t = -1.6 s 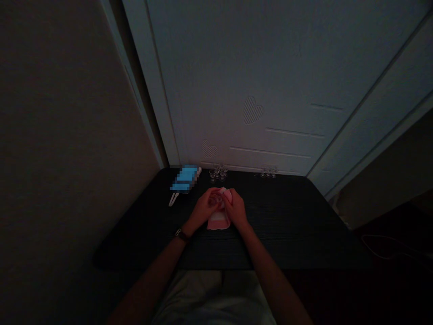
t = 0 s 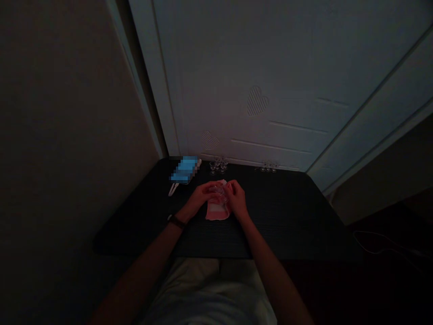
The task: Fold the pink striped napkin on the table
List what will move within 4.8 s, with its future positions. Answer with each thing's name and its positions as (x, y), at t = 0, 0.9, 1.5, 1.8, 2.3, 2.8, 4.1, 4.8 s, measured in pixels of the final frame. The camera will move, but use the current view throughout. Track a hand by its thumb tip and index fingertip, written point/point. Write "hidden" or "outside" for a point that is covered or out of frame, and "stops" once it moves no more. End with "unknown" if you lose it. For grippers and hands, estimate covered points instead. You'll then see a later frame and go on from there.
pink and white striped napkin: (218, 202) (214, 203) (215, 201) (213, 195) stops
small clear stemmed shot glass: (223, 190) (221, 186) (229, 182) (229, 183) (220, 188) stops
left hand: (219, 196)/(220, 185) (219, 191)/(218, 184) (218, 190)/(218, 188) (211, 184)/(211, 183) (211, 185)/(209, 179) (214, 190)/(214, 180) (216, 190)/(215, 181) (214, 189)/(214, 186)
right hand: (225, 186)/(226, 189) (220, 191)/(222, 182) (228, 185)/(226, 185) (225, 187)/(226, 186) (217, 194)/(218, 192) (220, 191)/(221, 191) (221, 192)/(223, 195) (220, 195)/(222, 197)

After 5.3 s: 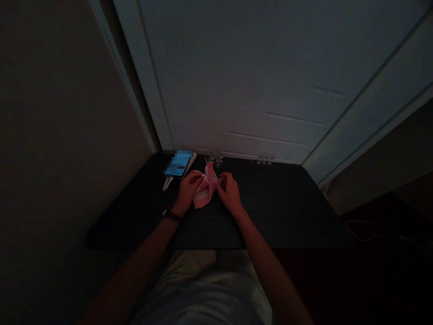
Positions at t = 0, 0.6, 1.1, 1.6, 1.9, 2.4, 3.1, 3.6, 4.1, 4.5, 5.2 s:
right hand: (216, 183)/(221, 176) (217, 181)/(221, 177) (218, 181)/(218, 184) (216, 184)/(218, 181) (217, 182)/(219, 177) (219, 181)/(218, 182) (217, 182)/(219, 182) (216, 185)/(219, 175) (220, 181)/(219, 185) (218, 183)/(221, 175) (216, 185)/(218, 180)

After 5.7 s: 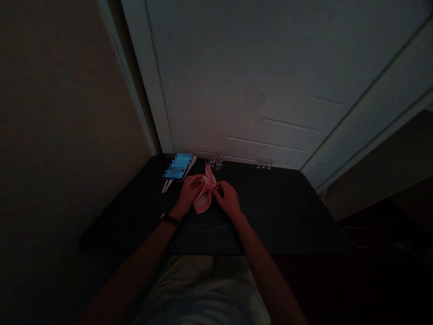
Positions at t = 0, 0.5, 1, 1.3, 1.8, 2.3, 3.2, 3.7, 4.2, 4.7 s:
pink and white striped napkin: (204, 192) (206, 194) (206, 196) (208, 192) (207, 192) (215, 187) (218, 190) (215, 199) stops
small clear stemmed shot glass: (213, 186) (217, 183) (215, 188) (221, 180) (231, 177) (245, 177) (240, 178) (228, 185) (228, 184) (231, 185)
left hand: (205, 184)/(206, 178) (207, 185)/(207, 180) (206, 185)/(209, 182) (204, 184)/(205, 179) (199, 181)/(202, 175) (210, 185)/(204, 169) (209, 190)/(215, 187) (214, 192)/(218, 187) (216, 197)/(218, 184) (220, 202)/(218, 182)
right hand: (213, 190)/(215, 189) (221, 187)/(221, 190) (215, 192)/(210, 190) (219, 187)/(216, 188) (227, 182)/(221, 180) (240, 179)/(232, 184) (233, 180)/(230, 184) (228, 186)/(226, 187) (224, 185)/(223, 184) (228, 185)/(228, 186)

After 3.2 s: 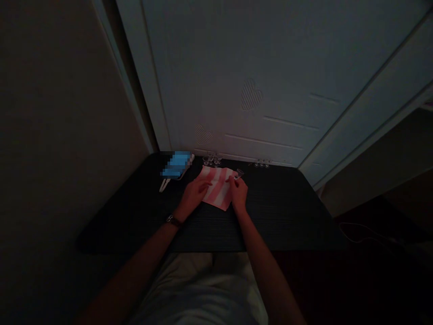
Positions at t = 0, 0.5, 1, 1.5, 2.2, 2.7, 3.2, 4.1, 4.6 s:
pink and white striped napkin: (216, 188) (213, 196) stops
small clear stemmed shot glass: (239, 175) (227, 183) (227, 182) (230, 182) (221, 187) (237, 181) (230, 181) (227, 184) (225, 185)
left hand: (208, 188)/(214, 184) (212, 190)/(216, 184) (215, 195)/(217, 182) (218, 199)/(216, 180) (204, 188)/(206, 176) (206, 187)/(206, 174) (216, 191)/(217, 186) (217, 194)/(223, 188) (217, 195)/(223, 190)
right hand: (232, 178)/(229, 181) (227, 183)/(225, 185) (223, 182)/(222, 182) (227, 183)/(227, 184) (217, 189)/(218, 187) (235, 182)/(235, 178) (230, 184)/(231, 178) (231, 181)/(231, 179) (228, 184)/(224, 180)

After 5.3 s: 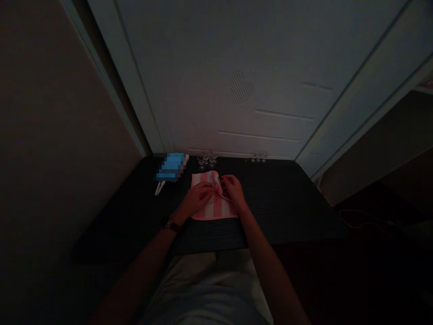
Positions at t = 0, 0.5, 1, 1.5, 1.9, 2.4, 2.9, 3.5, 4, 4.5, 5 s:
left hand: (212, 193)/(219, 190) (211, 193)/(217, 192) (212, 193)/(219, 189) (214, 193)/(218, 192) (213, 193)/(217, 192) (208, 185)/(209, 174) (208, 185)/(207, 186) (207, 188)/(210, 183) (209, 187)/(210, 179) (208, 189)/(212, 181) (207, 191)/(210, 184)
right hand: (224, 179)/(222, 178) (220, 181)/(220, 178) (222, 179)/(222, 180) (221, 177)/(217, 176) (216, 180)/(214, 178) (215, 180)/(214, 178) (214, 183)/(213, 180) (213, 184)/(211, 184) stops

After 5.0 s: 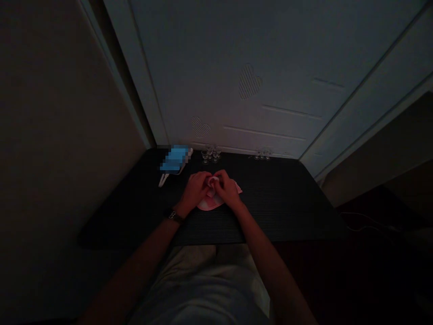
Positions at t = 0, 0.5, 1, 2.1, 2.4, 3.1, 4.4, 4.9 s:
left hand: (209, 185)/(213, 178) (206, 184)/(212, 179) (204, 184)/(213, 179) (212, 185)/(212, 180) (212, 185)/(213, 178) (213, 184)/(212, 176) (210, 180)/(210, 171) (205, 178)/(208, 169)
right hand: (216, 181)/(214, 177) (217, 179)/(217, 182) (215, 181)/(216, 187) (219, 177)/(217, 178) stops

